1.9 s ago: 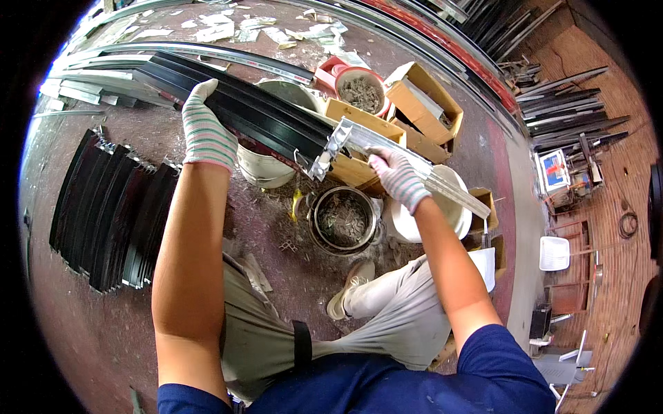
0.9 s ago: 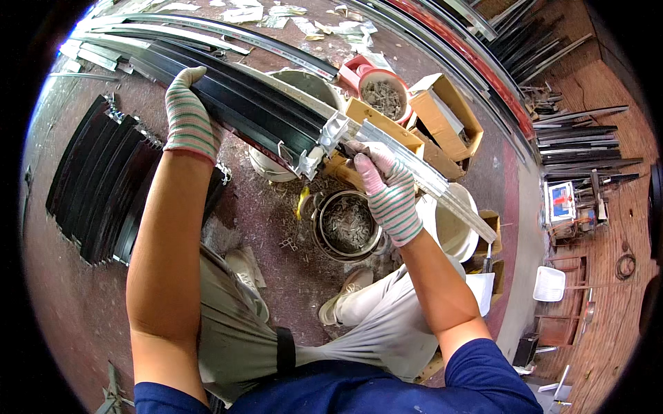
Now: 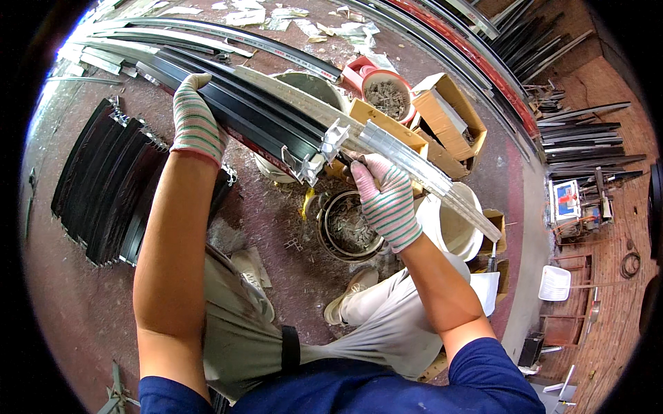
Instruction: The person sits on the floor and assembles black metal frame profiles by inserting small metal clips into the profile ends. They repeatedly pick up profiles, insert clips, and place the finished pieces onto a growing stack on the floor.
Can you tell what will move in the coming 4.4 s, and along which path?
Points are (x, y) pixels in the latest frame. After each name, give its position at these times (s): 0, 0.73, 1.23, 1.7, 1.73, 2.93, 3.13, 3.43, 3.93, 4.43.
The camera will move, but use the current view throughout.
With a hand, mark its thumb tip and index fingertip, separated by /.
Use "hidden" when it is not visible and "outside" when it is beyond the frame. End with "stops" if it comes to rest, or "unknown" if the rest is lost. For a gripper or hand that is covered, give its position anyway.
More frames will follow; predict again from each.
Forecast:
black metal frame profile with red label: (243, 109) (252, 122) (264, 123) (352, 87) (351, 87) (231, 59) (237, 58) (237, 54) (237, 69) (253, 95)
small dark metal clip: (345, 158) (334, 181) hidden hidden hidden hidden hidden hidden hidden hidden
left hand: (207, 72)/(217, 76) (223, 74)/(233, 81) (247, 61)/(266, 72) (355, 116)/(387, 93) (364, 120)/(387, 93) (253, 65)/(246, 65) (255, 64)/(249, 64) (253, 61)/(253, 56) (210, 55)/(222, 50) (213, 60)/(223, 59)
right hand: (356, 167)/(352, 163) (343, 194)/(335, 176) (344, 162)/(356, 113) (400, 115)/(441, 90) (396, 117)/(437, 92) (357, 243)/(356, 238) (355, 246)/(356, 241) (355, 229)/(358, 227) (411, 145)/(411, 140) (394, 121)/(393, 119)

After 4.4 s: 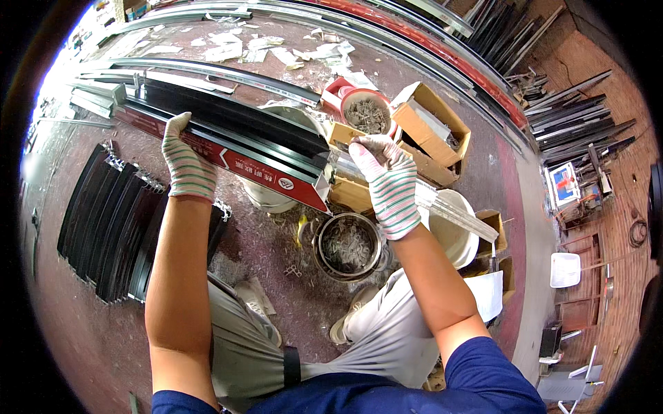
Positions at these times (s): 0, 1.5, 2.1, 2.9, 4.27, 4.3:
black metal frame profile with red label: (228, 140) (235, 146) (241, 161) (251, 151) (274, 136) (268, 137)
small dark metal clip: (350, 143) (331, 171) (332, 183) (334, 156) (368, 140) (363, 138)
left hand: (188, 112)/(196, 109) (195, 112)/(203, 112) (201, 117)/(212, 115) (208, 112)/(219, 109) (229, 112)/(239, 106) (228, 113)/(238, 106)
right hand: (357, 147)/(357, 144) (339, 174)/(341, 177) (329, 201)/(320, 178) (435, 166)/(439, 162) (424, 161)/(419, 156) (426, 161)/(417, 157)

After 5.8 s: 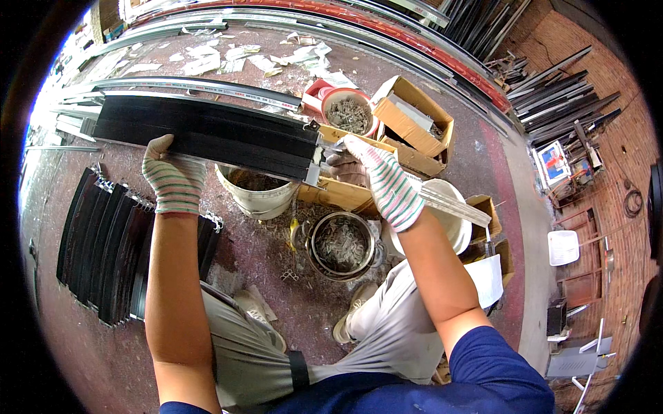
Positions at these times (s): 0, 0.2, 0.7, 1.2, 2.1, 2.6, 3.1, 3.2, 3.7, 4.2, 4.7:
black metal frame profile with red label: (207, 135) (209, 134) (209, 132) (215, 133) (185, 125) (199, 126) (218, 125) stops
silver metal corner clip: hidden hidden hidden hidden hidden (369, 139) (341, 137) (342, 139) (338, 147) (333, 147) (332, 151)
small dark metal clip: (312, 125) (311, 123) (312, 118) (318, 115) (283, 72) (301, 87) (319, 98) (318, 98) (320, 106) (318, 107) (322, 113)
left hand: (168, 136)/(172, 127) (170, 136)/(172, 128) (170, 134)/(174, 125) (178, 132)/(184, 119) (152, 130)/(157, 120) (167, 131)/(171, 121) (187, 131)/(193, 116) (188, 130)/(193, 117) (186, 129)/(191, 116) (183, 129)/(188, 117) (189, 129)/(194, 118)
right hand: (348, 138)/(333, 146) (348, 138)/(332, 141) (371, 132)/(350, 128) (373, 136)/(353, 120) (335, 157)/(340, 133) (379, 135)/(377, 133) (368, 135)/(356, 133) (366, 137)/(355, 135) (361, 142)/(351, 139) (352, 143)/(353, 138) (345, 151)/(356, 137)

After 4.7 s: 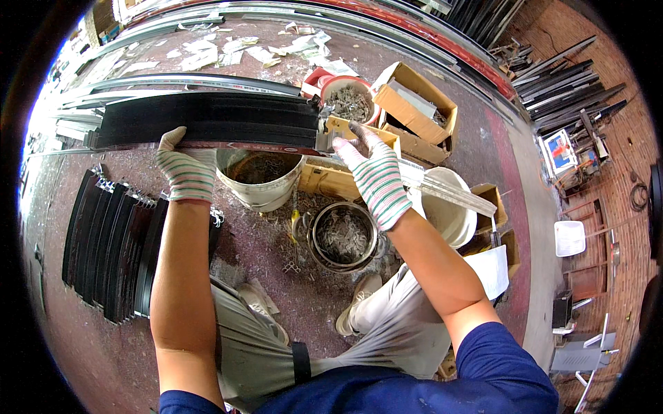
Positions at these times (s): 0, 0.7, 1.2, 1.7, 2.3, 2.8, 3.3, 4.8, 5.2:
black metal frame profile with red label: (209, 121) (200, 113) (211, 130) (193, 124) (168, 156) (167, 154) (169, 156) (178, 157) (131, 176)
silver metal corner clip: (325, 142) (314, 100) (316, 128) (313, 132) (279, 166) (275, 170) (275, 173) (286, 156) (264, 127)
left hand: (178, 127)/(183, 115) (162, 119)/(163, 110) (162, 126)/(165, 117) (159, 122)/(163, 115) (127, 146)/(135, 138) (125, 143)/(134, 136) (126, 144)/(135, 136) (148, 145)/(156, 140) (127, 163)/(135, 155)
right hand: (338, 141)/(350, 126) (340, 227)/(341, 226) (354, 249)/(351, 245) (334, 212)/(332, 198) (297, 202)/(294, 193) (289, 206)/(288, 199) (289, 212)/(286, 203) (282, 196)/(297, 193) (283, 189)/(292, 175)

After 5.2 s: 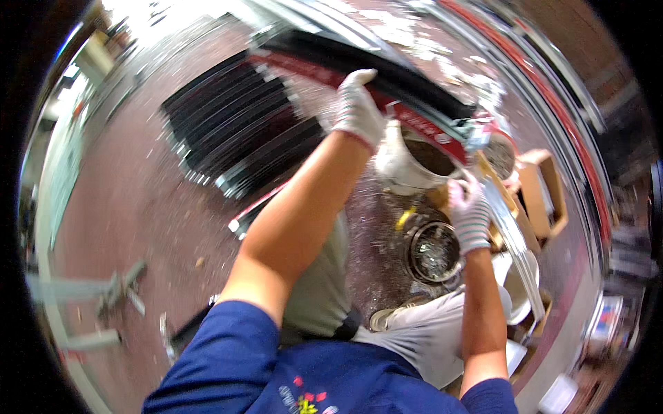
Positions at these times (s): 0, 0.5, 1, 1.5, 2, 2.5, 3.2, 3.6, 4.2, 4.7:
black metal frame profile with red label: (368, 83) (176, 226) (203, 303) (191, 300) (187, 308) (190, 309) (190, 309) (190, 309) hidden hidden
black metal frame profile with red label: (259, 210) (259, 210) (259, 210) (259, 210) (259, 210) (259, 210) (259, 210) (275, 191) (326, 106) (458, 134)
silver metal corner clip: (477, 136) (244, 194) (240, 271) (219, 271) (214, 284) (216, 291) (216, 291) hidden hidden hidden
left hand: (368, 71)/(376, 72) (178, 221)/(179, 218) (201, 297)/(203, 298) (188, 296)/(190, 298) (189, 299)/(178, 298) (193, 291)/(188, 288) (293, 207)/(305, 208) (273, 201)/(287, 197) (308, 112)/(313, 115) (431, 116)/(419, 113)
right hand: (452, 184)/(461, 180) (437, 197)/(446, 189) (444, 210)/(449, 207) (481, 214)/(485, 212) (539, 231)/(544, 231) (539, 242)/(546, 238) (545, 288)/(546, 283) (544, 297)/(543, 292) (520, 260)/(529, 252) (431, 198)/(454, 179)

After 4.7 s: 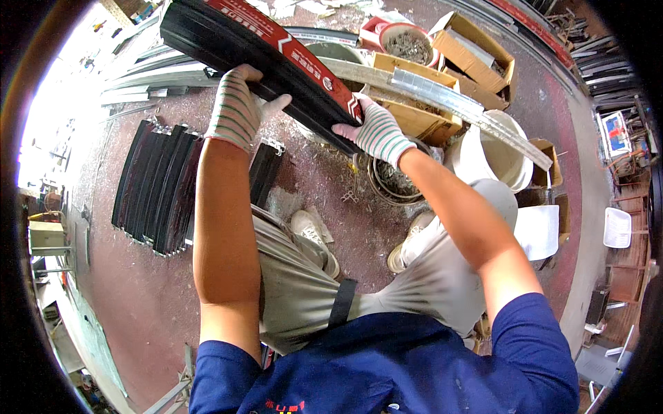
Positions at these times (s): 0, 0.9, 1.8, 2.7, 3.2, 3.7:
black metal frame profile with red label: (267, 64) (302, 46) (272, 61) (252, 60) (252, 74) (269, 74)
left hand: (267, 65)/(263, 70) (268, 28)/(297, 28) (246, 37)/(266, 38) (231, 40)/(249, 36) (220, 57)/(231, 53) (237, 53)/(244, 53)
right hand: (336, 129)/(348, 96) (397, 188)/(399, 181) (398, 185)/(396, 185) (393, 148)/(393, 146) (382, 96)/(390, 99) (351, 102)/(350, 96)

